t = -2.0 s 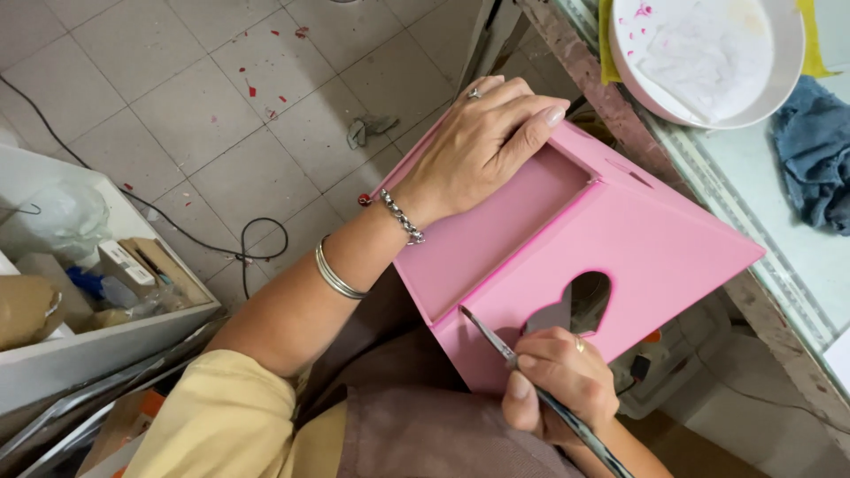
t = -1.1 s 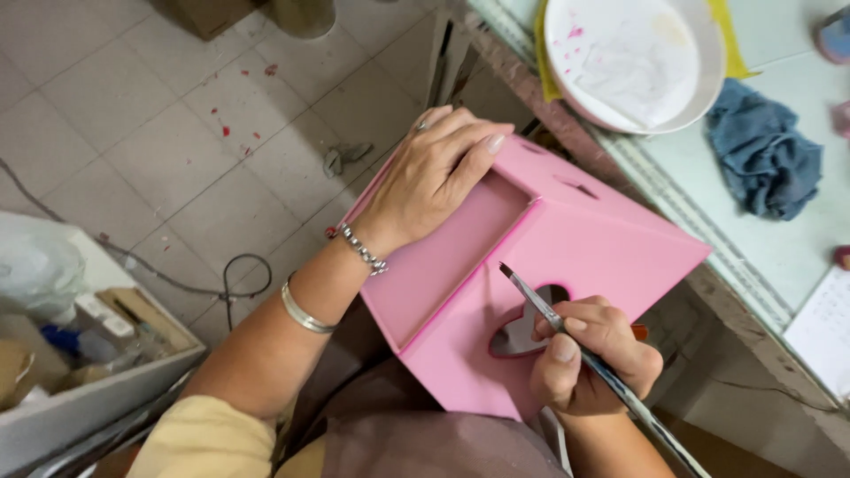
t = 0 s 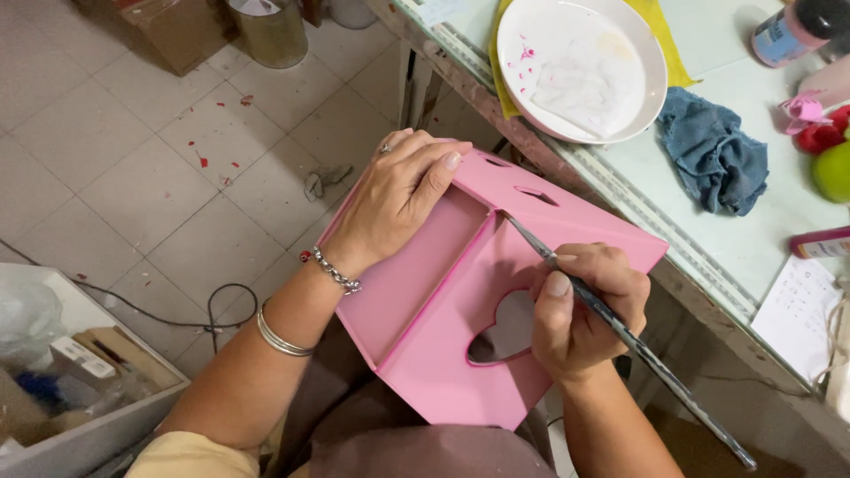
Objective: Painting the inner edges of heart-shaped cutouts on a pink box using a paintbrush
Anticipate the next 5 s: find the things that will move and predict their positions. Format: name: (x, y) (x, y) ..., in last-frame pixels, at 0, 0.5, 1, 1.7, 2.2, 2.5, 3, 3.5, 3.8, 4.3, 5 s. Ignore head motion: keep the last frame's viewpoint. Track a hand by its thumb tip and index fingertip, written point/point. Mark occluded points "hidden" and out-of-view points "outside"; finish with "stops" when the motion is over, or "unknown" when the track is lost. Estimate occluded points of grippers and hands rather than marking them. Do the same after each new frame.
paintbrush: (627, 337) (626, 331) (626, 341) (597, 364) (558, 358) (552, 369) (530, 376) (522, 380) (507, 398) (491, 418) (443, 452)
left hand: (455, 163)/(477, 148) (457, 162)/(479, 150) (457, 163)/(480, 150) (436, 176)/(458, 160) (429, 176)/(451, 156) stops
right hand: (554, 274)/(562, 268) (552, 269)/(560, 263) (555, 279)/(563, 273) (562, 330)/(573, 321) (515, 331)/(523, 316) (514, 344)/(520, 330) (493, 355)/(488, 344) (493, 361)/(498, 344) (477, 385)/(472, 366) (461, 407)/(463, 388) (426, 444)/(430, 431)

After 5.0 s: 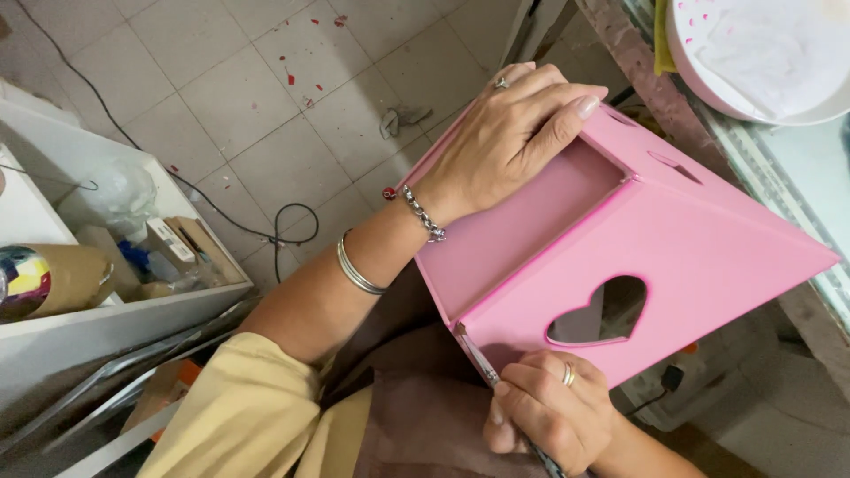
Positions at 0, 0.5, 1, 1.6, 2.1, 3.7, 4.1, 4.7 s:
pink box with heart cutouts: (606, 239) (604, 241) (611, 245) (614, 237) (612, 228) (602, 223) (592, 247) (579, 254)
paintbrush: (519, 416) (522, 418) outside outside outside hidden (765, 402) (574, 409)
left hand: (584, 111)/(605, 95) (586, 112)/(606, 96) (597, 103)/(619, 99) (579, 100)/(600, 97) (570, 91)/(594, 88) (574, 97)/(598, 87) (580, 107)/(598, 93) (574, 111)/(593, 107)
right hand: (501, 403)/(508, 391) (502, 405)/(509, 389) outside outside outside unknown

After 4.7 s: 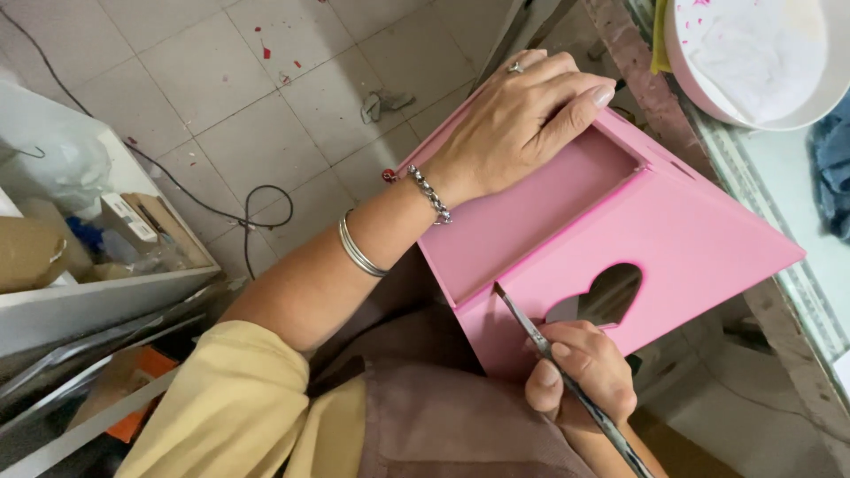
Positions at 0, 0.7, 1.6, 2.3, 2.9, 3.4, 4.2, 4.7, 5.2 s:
pink box with heart cutouts: (591, 242) (591, 240) (590, 233) (590, 232) (600, 230) (611, 233) (587, 231) stops
paintbrush: (579, 392) (580, 389) (534, 402) (523, 403) (506, 440) (659, 477) (610, 448) (615, 447) (618, 446)
left hand: (601, 98)/(611, 97) (600, 100)/(611, 97) (597, 97)/(607, 93) (597, 95)/(607, 96) (597, 93)/(611, 83) (564, 72)/(582, 69) (515, 79)/(533, 64) stops
right hand: (545, 368)/(556, 353) (553, 367)/(564, 349) (510, 386)/(523, 373) (500, 391)/(516, 382) (511, 460)/(519, 453) (643, 471)/(657, 460) (580, 409)/(608, 400) (586, 401)/(613, 398) (588, 404)/(613, 398)

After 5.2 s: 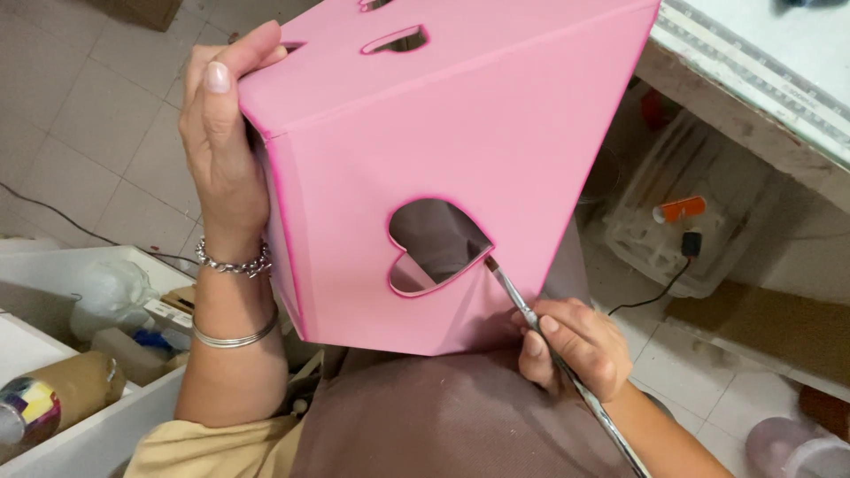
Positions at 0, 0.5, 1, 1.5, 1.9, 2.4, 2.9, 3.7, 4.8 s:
pink box with heart cutouts: (434, 170) (435, 171) (438, 174) (442, 177) (443, 175) (432, 170) (398, 193) (414, 247) (411, 224)
paintbrush: (571, 374) (566, 374) (543, 389) (536, 389) (531, 393) (641, 365) (643, 14) (733, 278) outside
left hand: (211, 77)/(273, 38) (212, 76)/(274, 36) (213, 76)/(275, 37) (212, 75)/(278, 36) (212, 74)/(279, 36) (208, 69)/(274, 33) (204, 76)/(235, 7) (176, 247)/(215, 165) (258, 169)/(322, 148)
right hand: (532, 341)/(551, 326) (526, 343)/(540, 325) (506, 358)/(513, 341) (500, 363)/(506, 344) (495, 376)/(498, 355) (609, 333)/(623, 322) outside (714, 223)/(732, 214) outside

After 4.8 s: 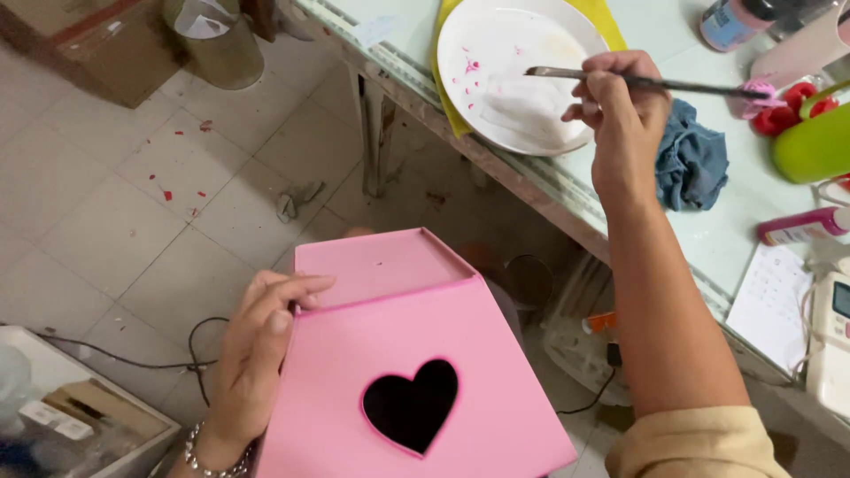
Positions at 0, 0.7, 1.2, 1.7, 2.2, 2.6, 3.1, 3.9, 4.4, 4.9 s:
pink box with heart cutouts: (405, 365) (416, 297) (415, 301) (415, 304) (400, 338) (407, 396) (422, 410) stops
paintbrush: (647, 82) (585, 40) (583, 39) (582, 37) (633, 207) (693, 406) outside outside outside outside
left hand: (275, 313)/(326, 285) (292, 277)/(333, 264) (296, 279)/(333, 267) (296, 282)/(331, 269) (296, 291)/(333, 280) (305, 329)/(342, 308) (330, 337)/(361, 318) stops
right hand: (596, 80)/(592, 74) (546, 48)/(539, 41) stops

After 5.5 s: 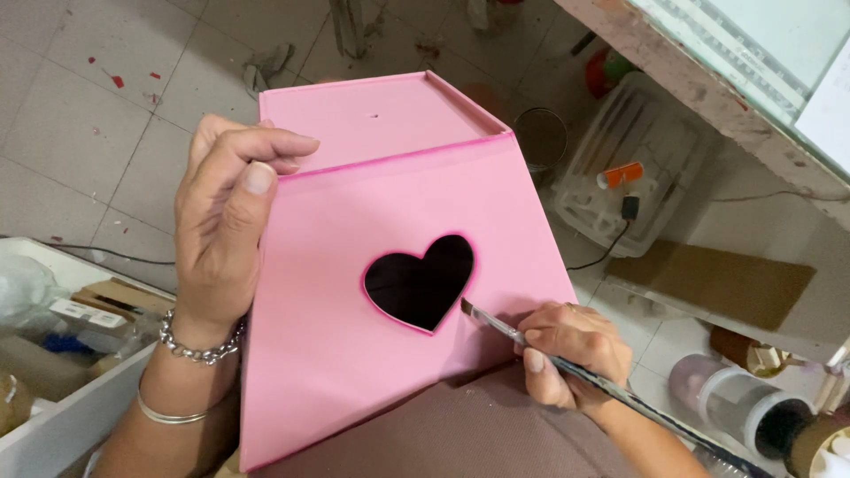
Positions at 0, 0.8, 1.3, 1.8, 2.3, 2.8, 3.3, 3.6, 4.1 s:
paintbrush: (608, 389) (585, 395) (568, 402) (552, 408) (553, 408) (555, 405) (562, 404) (577, 393) (608, 380)
right hand: (533, 350)/(541, 337) (521, 365)/(524, 351) (512, 375)/(515, 364) (503, 386)/(504, 371) (500, 384)/(505, 371) (508, 381)/(510, 367) (511, 377)/(516, 366) (519, 362)/(520, 349) (562, 352)/(565, 334)

